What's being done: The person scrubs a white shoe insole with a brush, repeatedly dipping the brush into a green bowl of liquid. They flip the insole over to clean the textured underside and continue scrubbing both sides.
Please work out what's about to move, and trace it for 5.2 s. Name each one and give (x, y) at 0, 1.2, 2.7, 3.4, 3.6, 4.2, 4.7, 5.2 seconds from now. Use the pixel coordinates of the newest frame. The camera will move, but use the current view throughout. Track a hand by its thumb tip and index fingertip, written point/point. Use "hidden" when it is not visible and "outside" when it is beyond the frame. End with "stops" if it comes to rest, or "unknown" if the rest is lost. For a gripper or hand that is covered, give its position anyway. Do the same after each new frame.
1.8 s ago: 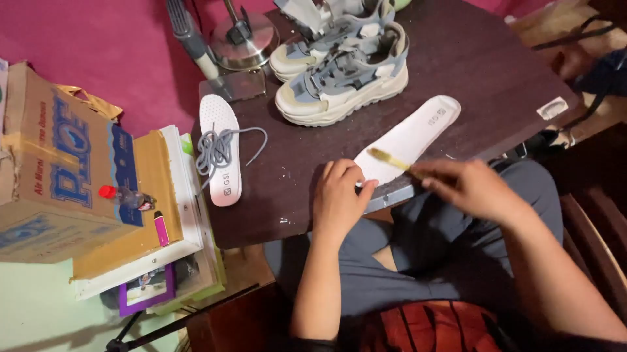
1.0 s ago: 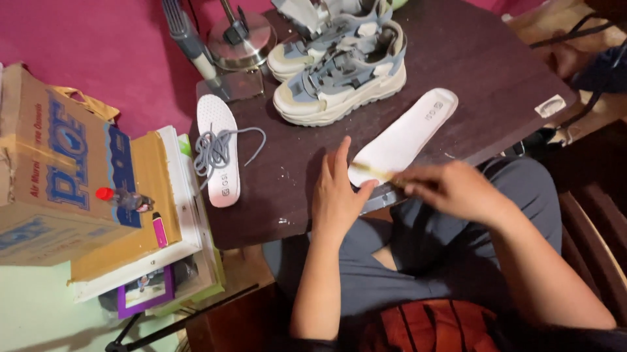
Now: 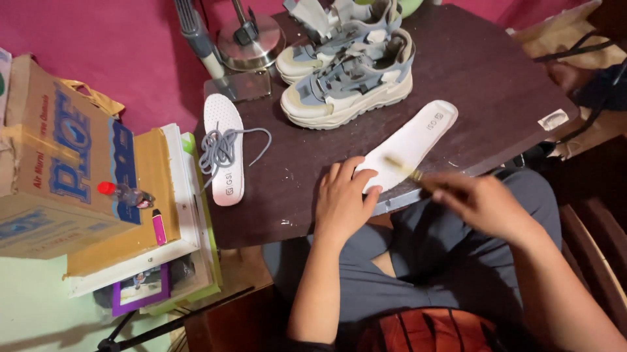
white shoe insole: (404, 150) (388, 153) (381, 158) stops
yellow toothbrush: (418, 177) (419, 184) (450, 153) (420, 166) (425, 159) (398, 179) (401, 174) (432, 161)
right hand: (436, 198)/(423, 178) (434, 206)/(426, 188) (464, 171)/(460, 156) (436, 186)/(426, 170) (437, 181)/(424, 160) (410, 194)/(401, 178) (413, 191)/(404, 173) (446, 181)/(437, 163)

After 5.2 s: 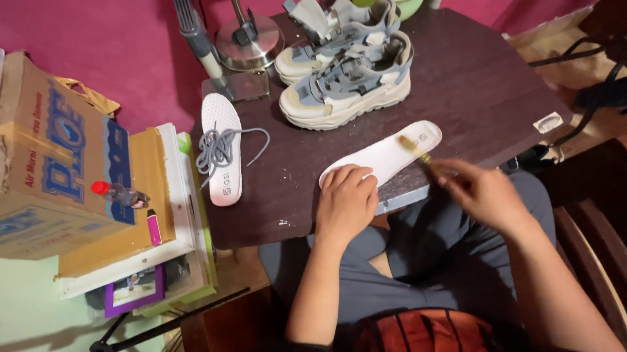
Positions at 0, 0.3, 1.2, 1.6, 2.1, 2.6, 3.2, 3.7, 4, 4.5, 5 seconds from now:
yellow toothbrush: (429, 162) (448, 161) (437, 155) (429, 159) (443, 150) (465, 160) (450, 152) (436, 161) (431, 165) (439, 166) (456, 157)
right hand: (443, 183)/(434, 165) (463, 181)/(460, 164) (453, 174)/(446, 156) (443, 179)/(430, 158) (456, 167)/(448, 148) (479, 178)/(474, 161) (460, 167)/(460, 153) (444, 178)/(444, 160) (441, 183)/(436, 165) (455, 190)/(446, 172) (469, 181)/(465, 161)

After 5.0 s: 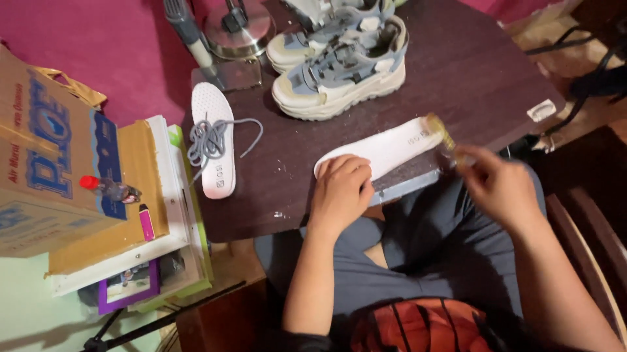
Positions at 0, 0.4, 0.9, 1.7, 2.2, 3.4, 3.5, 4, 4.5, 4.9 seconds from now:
white shoe insole: (379, 152) (379, 152) (379, 152) (378, 151) (379, 151) (378, 151) (377, 151) (382, 149) (382, 149) (398, 149)
yellow toothbrush: (451, 146) (430, 169) (446, 150) (455, 147) (453, 141) (420, 157) (439, 145) (403, 168) (455, 54) outside
left hand: (365, 181)/(366, 182) (364, 180)/(364, 183) (365, 181)/(366, 184) (365, 180)/(365, 184) (365, 180)/(364, 184) (365, 180)/(366, 181) (364, 180)/(364, 182) (370, 179)/(368, 179) (371, 181)/(371, 178) (383, 181)/(375, 169)
right hand: (464, 170)/(459, 150) (449, 191)/(441, 175) (465, 177)/(454, 155) (465, 166)/(463, 149) (462, 156)/(460, 144) (434, 179)/(425, 161) (452, 165)/(444, 146) (412, 183)/(403, 167) (472, 82)/(464, 58) outside

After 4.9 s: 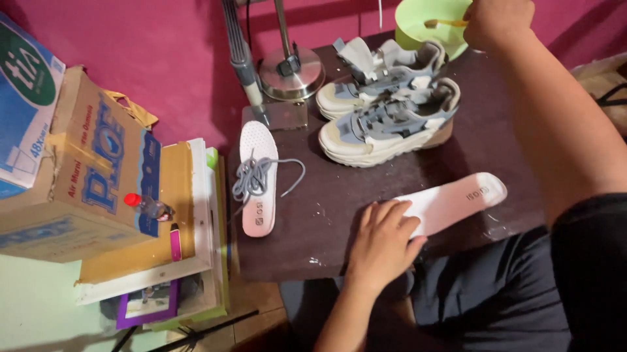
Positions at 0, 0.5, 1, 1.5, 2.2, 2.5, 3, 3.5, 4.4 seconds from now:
white shoe insole: (441, 207) (440, 203) (447, 205) (445, 204) (446, 212) (446, 210) (445, 209) (402, 206) (396, 209)
yellow toothbrush: (460, 23) (482, 12) (480, 45) (483, 49) (507, 224) (506, 224) (520, 217) (483, 233) (490, 228)
left hand: (423, 238)/(415, 225) (421, 238)/(409, 224) (413, 240)/(414, 225) (422, 239)/(416, 225) (421, 243)/(405, 213) (421, 241)/(404, 211) (419, 242)/(404, 212) (429, 226)/(436, 218) (425, 233)/(414, 202)
right hand: (475, 27)/(465, 18) (502, 15)/(490, 13) (499, 54)/(487, 46) (500, 58)/(491, 50) (525, 257)/(514, 229) (527, 260)/(516, 229) (541, 247)/(527, 222) (514, 268)/(488, 239) (518, 245)/(505, 228)

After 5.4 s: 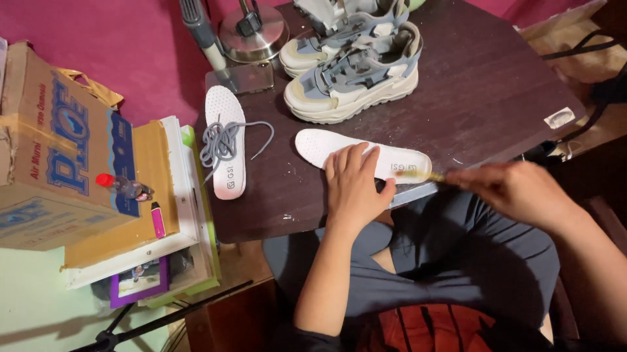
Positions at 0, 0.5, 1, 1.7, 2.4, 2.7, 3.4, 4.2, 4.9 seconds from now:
yellow toothbrush: (437, 177) (458, 167) (440, 173) (429, 183) (427, 171) (427, 164) (426, 173) (428, 169) (459, 167)
left hand: (391, 180)/(377, 150) (390, 180)/(376, 152) (391, 183)/(377, 153) (391, 184)/(378, 153) (391, 183)/(376, 152) (391, 183)/(377, 152) (391, 183)/(372, 143) (393, 185)/(378, 146) (395, 186)/(387, 158)
right hand: (468, 188)/(448, 176) (490, 179)/(473, 167) (472, 189)/(451, 172) (456, 196)/(437, 181) (457, 183)/(436, 168) (448, 180)/(434, 166) (442, 183)/(425, 172) (458, 184)/(442, 167) (491, 180)/(475, 166)

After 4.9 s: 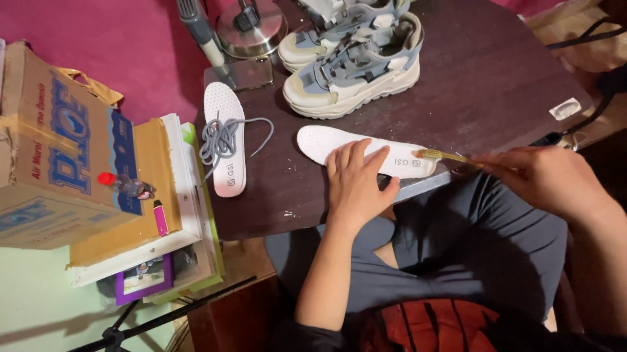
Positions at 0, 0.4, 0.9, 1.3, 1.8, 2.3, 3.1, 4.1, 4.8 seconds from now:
white shoe insole: (366, 154) (367, 154) (371, 157) (377, 160) (378, 161) (378, 160) (379, 163) (383, 160) (383, 157)
yellow toothbrush: (460, 158) (456, 158) (436, 156) (437, 151) (430, 156) (421, 169) (417, 165) (415, 177) (417, 175)
left hand: (395, 179)/(387, 150) (394, 174)/(389, 158) (347, 160)/(348, 144) (357, 168)/(352, 149) (360, 169)/(354, 151) (359, 169)/(353, 151) (355, 173)/(352, 151) (361, 179)/(353, 152) (356, 173)/(359, 158)
right hand: (493, 171)/(476, 158) (491, 172)/(472, 160) (460, 170)/(450, 155) (460, 166)/(448, 150) (456, 169)/(438, 157) (451, 181)/(428, 169) (452, 176)/(429, 164) (446, 189)/(423, 174) (444, 182)/(426, 174)

